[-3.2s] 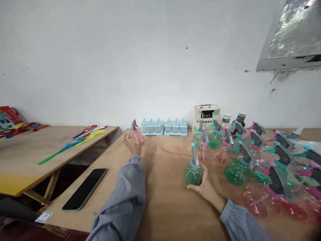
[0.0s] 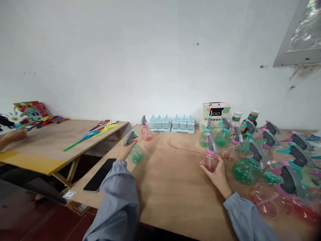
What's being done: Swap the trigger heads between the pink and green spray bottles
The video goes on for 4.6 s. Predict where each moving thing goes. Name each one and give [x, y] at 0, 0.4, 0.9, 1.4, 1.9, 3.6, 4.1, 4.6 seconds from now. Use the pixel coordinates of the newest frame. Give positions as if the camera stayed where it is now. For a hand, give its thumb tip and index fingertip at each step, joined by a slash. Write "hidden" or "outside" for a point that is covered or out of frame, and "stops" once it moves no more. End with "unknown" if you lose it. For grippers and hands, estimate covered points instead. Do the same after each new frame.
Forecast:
green spray bottle: [135, 151] [139, 140] stops
pink spray bottle: [210, 157] [209, 158] [209, 159] [190, 170] [178, 168] [184, 179] [159, 166] [141, 157]
green spray bottle: [205, 137] [205, 137] [205, 137] [205, 137] [206, 136] [213, 163] stops
left hand: [139, 139]/[136, 137] [142, 131]/[140, 130] [141, 131]/[129, 127] [194, 170]/[187, 149] [184, 161]/[181, 148] [187, 160]/[188, 157] unknown
right hand: [202, 166]/[216, 154] [202, 165]/[215, 154] [200, 167]/[214, 156] [182, 186]/[193, 165] [200, 140]/[214, 139] [206, 171]/[219, 162] stops

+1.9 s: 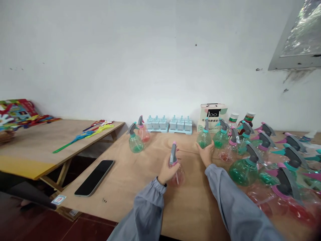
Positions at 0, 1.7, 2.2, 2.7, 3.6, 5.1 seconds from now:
pink spray bottle: [176, 171] [183, 182] [156, 169] [137, 159] [126, 153] [126, 154]
green spray bottle: [204, 137] [211, 165] [210, 164] [210, 165] [210, 165] [189, 184]
pink spray bottle: [265, 193] [265, 193] [265, 193] [265, 193] [265, 193] [220, 175]
left hand: [182, 163]/[179, 150] [185, 162]/[186, 159] unknown
right hand: [197, 141]/[212, 140] [204, 173]/[216, 163] [204, 173]/[216, 163] [204, 173]/[216, 163] [203, 173]/[216, 163] [214, 181]/[223, 168]

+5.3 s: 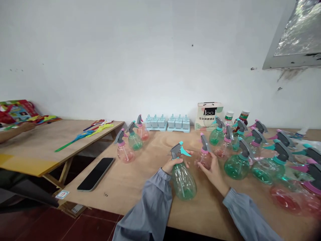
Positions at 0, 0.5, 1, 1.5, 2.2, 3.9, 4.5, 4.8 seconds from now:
green spray bottle: [183, 177] [185, 177] [185, 177] [185, 176] [121, 174] [113, 166] stops
pink spray bottle: [205, 158] [202, 153] [202, 153] [202, 154] [203, 153] [185, 162] [188, 163] [185, 160]
green spray bottle: [238, 163] [238, 163] [238, 163] [238, 163] [238, 163] [231, 160] [211, 154] [209, 155]
right hand: [200, 163]/[208, 152] [197, 160]/[206, 149] [197, 160]/[207, 149] [197, 160]/[207, 149] [197, 160]/[206, 149] [226, 155]/[242, 152] [206, 157]/[217, 149] [204, 158]/[215, 150]

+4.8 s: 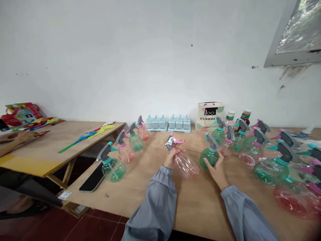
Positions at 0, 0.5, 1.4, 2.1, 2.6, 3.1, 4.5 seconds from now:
pink spray bottle: [185, 161] [180, 157] [157, 147] [156, 132] [156, 130] stops
green spray bottle: [210, 155] [209, 155] [209, 155] [202, 159] [192, 159] [181, 163] [183, 168]
pink spray bottle: [227, 145] [227, 145] [227, 145] [227, 145] [227, 145] [227, 146] [209, 151]
left hand: [180, 150]/[180, 145] [174, 145]/[173, 143] [163, 152]/[156, 142] [159, 130]/[151, 125] [195, 155]/[186, 141] [180, 147]/[180, 142] [181, 150]/[181, 149]
right hand: [205, 159]/[216, 151] [205, 159]/[216, 151] [204, 159]/[215, 151] [200, 163]/[208, 153] [187, 168]/[195, 154] [219, 148]/[240, 145] [203, 157]/[214, 148]

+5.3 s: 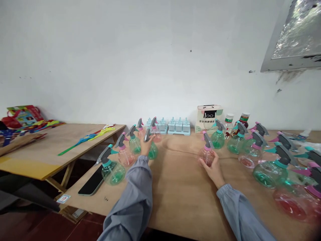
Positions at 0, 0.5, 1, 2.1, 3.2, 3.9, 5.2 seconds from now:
green spray bottle: [150, 147] [152, 140] stops
pink spray bottle: [207, 153] [205, 154] [191, 163] hidden [186, 173] [143, 156] [144, 153]
green spray bottle: [218, 137] [218, 137] [218, 137] [213, 150] [208, 157] [206, 157] [183, 172]
left hand: [155, 134]/[152, 135] [153, 130]/[140, 127] [197, 157]/[188, 145] unknown
right hand: [201, 160]/[212, 150] [199, 160]/[210, 151] [184, 173]/[194, 159] [207, 154]/[220, 146] [202, 161]/[214, 151] [201, 162]/[213, 152] unknown

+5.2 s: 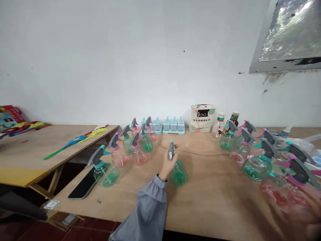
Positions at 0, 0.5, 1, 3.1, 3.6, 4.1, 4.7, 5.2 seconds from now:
green spray bottle: [177, 169] [175, 170] hidden [128, 170] stops
pink spray bottle: hidden hidden [202, 151] [202, 152] [197, 158] [184, 166] [183, 171] [182, 170]
green spray bottle: [258, 164] [258, 164] [258, 164] [258, 164] [258, 164] [259, 164] [228, 157] [204, 156]

